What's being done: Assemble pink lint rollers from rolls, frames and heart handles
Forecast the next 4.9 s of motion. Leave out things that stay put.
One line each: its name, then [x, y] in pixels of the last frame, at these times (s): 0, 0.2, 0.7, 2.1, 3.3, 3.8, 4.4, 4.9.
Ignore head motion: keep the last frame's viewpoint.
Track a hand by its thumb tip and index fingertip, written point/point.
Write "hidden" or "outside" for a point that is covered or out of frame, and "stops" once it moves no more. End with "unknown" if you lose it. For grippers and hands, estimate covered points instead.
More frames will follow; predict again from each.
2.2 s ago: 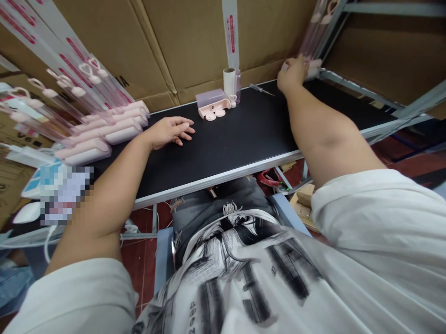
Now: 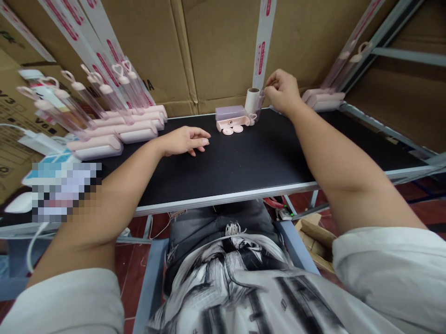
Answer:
translucent handle tube: [260, 104] [260, 105] [262, 106] [205, 141] [201, 140] [201, 144] [201, 146] [190, 128]
pink heart-loop handle cap: [252, 119] [252, 119] [252, 119] [252, 119] [216, 137] [214, 143] [214, 144] [211, 140]
left hand: [212, 146]/[211, 140] [212, 146]/[211, 140] [211, 145]/[210, 140] [212, 151]/[213, 141] [213, 145]/[207, 145] [211, 150]/[205, 147] [212, 149]/[206, 148] [193, 133]/[187, 126]
right hand: [267, 92]/[265, 89] [260, 97]/[264, 94] [266, 90]/[271, 88] [256, 115]/[254, 118] [213, 143]/[223, 147] [213, 147]/[220, 151] [209, 146]/[220, 151] [217, 141]/[220, 144]

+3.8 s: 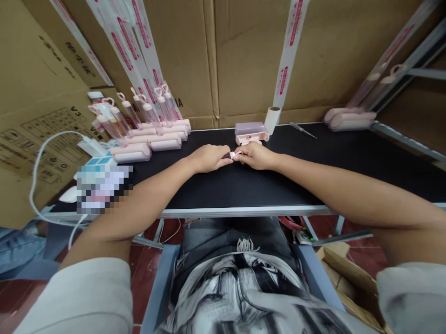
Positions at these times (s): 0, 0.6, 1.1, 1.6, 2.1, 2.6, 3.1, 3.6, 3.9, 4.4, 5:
translucent handle tube: [222, 156] [222, 157] [215, 140] [209, 146] [211, 154] [212, 156] [213, 159] [213, 159] hidden hidden hidden
white adhesive roll: [272, 120] [272, 120] [272, 120] [272, 119] [290, 95] [232, 139] [215, 127] [221, 135] [225, 138] [226, 143] [229, 146]
round pink end cap: [257, 143] [257, 143] [257, 143] [257, 143] [257, 143] [257, 143] [257, 143] [256, 145] [255, 146] [250, 146] [244, 139]
left hand: [231, 162]/[224, 159] [231, 161]/[225, 159] [216, 145]/[210, 138] [218, 152]/[214, 149] [221, 157]/[217, 148] [233, 152]/[228, 131] [222, 138]/[212, 121] [229, 146]/[222, 132] [230, 150]/[225, 136] [231, 154]/[227, 141] [233, 158]/[230, 144]
right hand: [233, 159]/[239, 163] [229, 158]/[239, 163] [237, 154]/[239, 156] [277, 118]/[276, 104] [298, 95]/[302, 99] [241, 135]/[244, 144] [254, 145]/[252, 143] [254, 150]/[252, 140] [255, 154]/[254, 152] [250, 154]/[258, 153] [242, 147]/[248, 146]

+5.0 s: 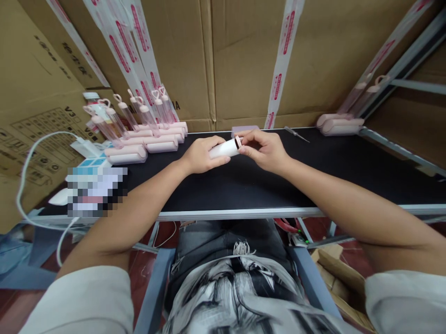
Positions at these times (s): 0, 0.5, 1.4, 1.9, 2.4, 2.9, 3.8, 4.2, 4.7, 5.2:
white adhesive roll: [224, 148] [224, 148] [222, 142] [216, 147] [219, 153] [220, 150] [228, 153] [229, 155] [230, 156] [231, 157]
round pink end cap: [239, 142] [237, 142] [232, 136] [214, 129] [214, 136] [215, 135] [222, 137] [223, 140] [225, 141] [228, 144]
round pink end cap: [242, 148] [242, 148] [242, 148] [242, 148] [244, 153] [245, 160] [235, 169] stops
left hand: [229, 161]/[226, 147] [230, 159]/[226, 146] [227, 152]/[221, 129] [221, 144]/[212, 129] [225, 149]/[212, 135] [225, 149]/[215, 129] [230, 151]/[226, 133] [232, 154]/[229, 135] [233, 159]/[231, 136] [235, 163]/[235, 139]
right hand: [238, 150]/[244, 149] [236, 150]/[242, 151] [239, 151]/[237, 134] [244, 154]/[243, 154] [242, 157]/[240, 155] [242, 162]/[243, 160] [239, 135]/[230, 155] stops

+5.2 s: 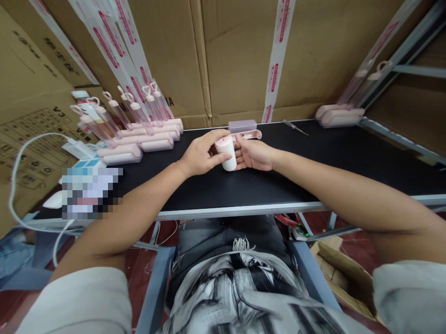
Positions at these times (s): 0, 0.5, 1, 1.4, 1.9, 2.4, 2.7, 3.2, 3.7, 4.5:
white adhesive roll: [226, 154] [231, 154] [223, 139] [218, 131] [218, 131] [222, 132] [222, 134] [222, 136] [215, 135] [227, 148]
round pink end cap: [224, 140] [232, 141] [222, 123] [218, 121] [220, 125] [224, 126] [224, 128] [224, 128] [210, 116] [229, 130]
pink roller frame: [247, 135] [247, 135] [247, 135] [247, 135] [243, 137] [245, 136] [244, 137] [251, 140] [240, 157] [238, 160]
left hand: [230, 159]/[230, 135] [230, 165]/[237, 135] [230, 156]/[219, 109] [227, 146]/[215, 108] [225, 149]/[219, 112] [226, 152]/[222, 115] [228, 154]/[226, 118] [229, 155]/[224, 116] [218, 139]/[207, 108] [234, 152]/[228, 128]
right hand: [236, 131]/[225, 151] [233, 132]/[223, 151] [240, 122]/[228, 131] [242, 124]/[241, 127] [256, 128]/[258, 120] [254, 133]/[255, 124] [254, 138]/[255, 133] [256, 134]/[256, 134] [240, 136]/[249, 139] [235, 133]/[247, 136]

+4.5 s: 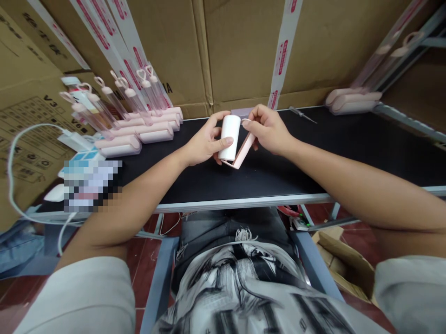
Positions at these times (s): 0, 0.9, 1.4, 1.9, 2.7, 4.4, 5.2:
white adhesive roll: [229, 137] [229, 142] [233, 145] [236, 146] [240, 149] [227, 137] [236, 126]
round pink end cap: [232, 117] [232, 121] [235, 124] [239, 124] [243, 134] hidden hidden
pink roller frame: [244, 148] [243, 150] [244, 151] [246, 146] [251, 148] [240, 133] [249, 125]
left hand: [237, 141]/[230, 116] [235, 144]/[232, 124] [239, 147]/[235, 128] [241, 157]/[240, 116] [243, 165]/[248, 114] unknown
right hand: [239, 120]/[251, 124] [240, 119]/[233, 128] [238, 119]/[235, 131] [260, 108]/[236, 122] [257, 109]/[236, 130] [237, 133]/[237, 132] [248, 116]/[246, 131]

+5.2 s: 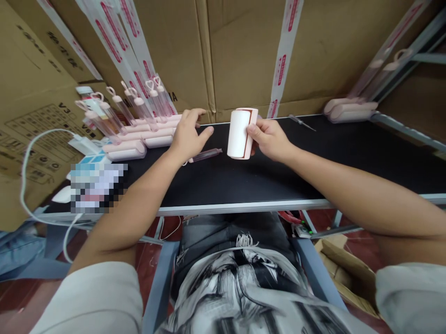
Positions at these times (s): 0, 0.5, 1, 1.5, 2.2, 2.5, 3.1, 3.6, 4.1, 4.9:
translucent handle tube: [206, 154] [206, 154] [206, 154] [211, 152] [218, 141] [219, 142] [220, 136] [228, 144] [223, 139] [222, 142]
white adhesive roll: [238, 134] [237, 139] [239, 138] [243, 135] [243, 136] [242, 137] [247, 130] [246, 162] [247, 168] [251, 141]
pink roller frame: [251, 133] [249, 137] [250, 137] [255, 134] [254, 133] [254, 134] [260, 128] [256, 162] [258, 172] [253, 152]
left hand: [208, 130]/[204, 114] [229, 138]/[219, 113] [207, 138]/[206, 121] [215, 158]/[210, 153] [221, 148]/[217, 144] [222, 149]/[218, 143] [222, 143]/[220, 140] [230, 148]/[228, 144] [225, 141]/[222, 142] [225, 145]/[222, 143]
right hand: [250, 124]/[248, 138] [246, 130]/[245, 141] [247, 129]/[246, 141] [249, 124]/[250, 135] [247, 125]/[257, 134] [245, 125]/[257, 135] [253, 111]/[246, 126] [244, 132]/[246, 129] [228, 152]/[233, 140] [248, 153]/[244, 133]

